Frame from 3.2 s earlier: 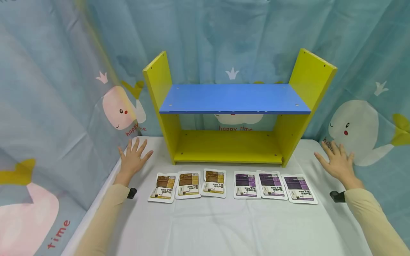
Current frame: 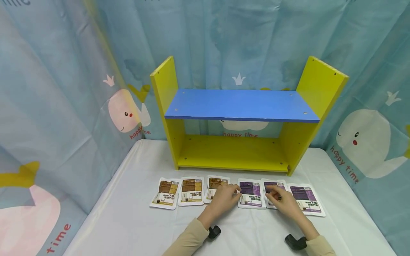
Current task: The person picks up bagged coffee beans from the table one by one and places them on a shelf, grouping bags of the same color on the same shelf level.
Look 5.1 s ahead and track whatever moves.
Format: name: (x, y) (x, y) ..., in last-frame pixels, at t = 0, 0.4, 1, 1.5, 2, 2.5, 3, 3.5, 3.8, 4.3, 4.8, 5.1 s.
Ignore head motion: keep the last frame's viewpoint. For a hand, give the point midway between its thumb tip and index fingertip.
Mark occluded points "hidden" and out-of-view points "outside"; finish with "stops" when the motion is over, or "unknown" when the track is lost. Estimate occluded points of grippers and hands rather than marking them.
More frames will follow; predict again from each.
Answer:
purple and white coffee bag: (251, 193) (251, 193) (248, 185) (243, 176) (236, 168) (229, 161) (220, 152) (212, 146) (208, 140) (201, 128) (198, 123) (196, 120)
left hand: (238, 194) (241, 197) (238, 191) (232, 183) (224, 176) (216, 169) (205, 162) (197, 157) (192, 153) (184, 142) (183, 136) (181, 130)
right hand: (262, 193) (257, 200) (255, 196) (250, 188) (244, 181) (236, 172) (228, 165) (220, 159) (217, 153) (210, 140) (206, 134) (203, 129)

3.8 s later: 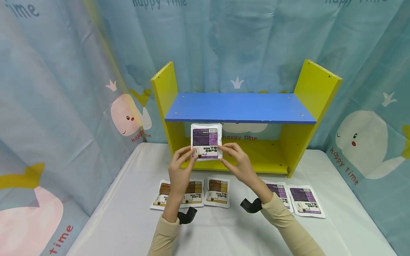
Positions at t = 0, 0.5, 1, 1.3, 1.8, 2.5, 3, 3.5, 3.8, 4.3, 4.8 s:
purple and white coffee bag: (206, 142) (200, 130) (196, 125) (195, 122) (193, 116) (192, 110) stops
left hand: (191, 154) (183, 144) (182, 137) (180, 132) (179, 126) (180, 118) (181, 120) (189, 128) (196, 135) (207, 146) (219, 155)
right hand: (215, 154) (208, 141) (204, 136) (202, 131) (199, 124) (198, 117) (199, 115) (208, 121) (216, 127) (228, 138) (242, 150)

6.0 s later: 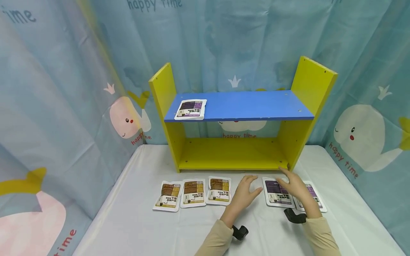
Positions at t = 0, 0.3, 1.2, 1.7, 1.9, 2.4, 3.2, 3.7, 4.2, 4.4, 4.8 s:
purple and white coffee bag: (278, 192) (278, 192) (276, 192) (270, 188) (265, 184) (258, 178) (250, 165) (243, 154) (240, 143) (239, 137) (238, 132)
left hand: (257, 183) (264, 192) (268, 198) (259, 191) (253, 186) (244, 181) (237, 169) (229, 161) (226, 153) (227, 150) (227, 146)
right hand: (276, 174) (280, 180) (283, 192) (276, 189) (272, 186) (264, 180) (259, 167) (252, 161) (249, 155) (248, 152) (246, 148)

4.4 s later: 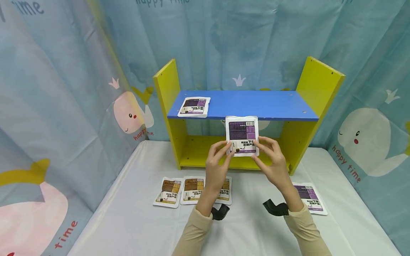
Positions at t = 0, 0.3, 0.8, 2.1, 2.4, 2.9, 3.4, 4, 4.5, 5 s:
purple and white coffee bag: (242, 136) (241, 131) (240, 123) (238, 108) stops
left hand: (229, 149) (229, 145) (227, 135) (228, 116) (229, 116) (230, 116) (237, 126) (247, 146) (256, 162) (270, 180)
right hand: (250, 151) (249, 147) (247, 137) (243, 117) (243, 116) (244, 117) (251, 125) (260, 137) (271, 152) (285, 165)

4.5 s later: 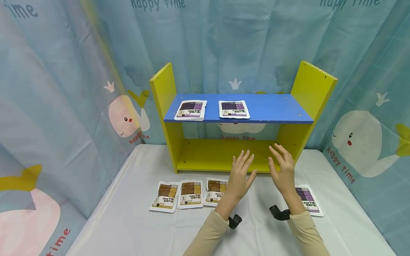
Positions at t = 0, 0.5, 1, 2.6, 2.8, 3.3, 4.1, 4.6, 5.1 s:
purple and white coffee bag: (306, 200) (306, 200) (306, 200) (299, 196) (297, 194) (291, 187) (280, 175) (275, 164) (277, 155)
left hand: (253, 164) (267, 182) (281, 198) (289, 206) (287, 205) (281, 199) (271, 189) (265, 179) (264, 170)
right hand: (267, 154) (281, 166) (299, 180) (309, 203) (308, 202) (302, 196) (293, 184) (290, 175) (291, 168)

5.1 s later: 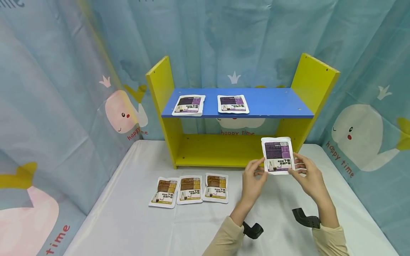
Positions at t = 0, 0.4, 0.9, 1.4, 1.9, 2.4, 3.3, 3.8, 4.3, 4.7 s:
purple and white coffee bag: (278, 156) (280, 145) (281, 133) (282, 122) (282, 117) (282, 113) (278, 106) stops
left hand: (263, 166) (263, 157) (265, 145) (270, 134) (270, 128) (271, 121) (268, 116) (270, 117) stops
right hand: (290, 163) (293, 154) (293, 143) (292, 135) (294, 128) (295, 123) (287, 118) stops

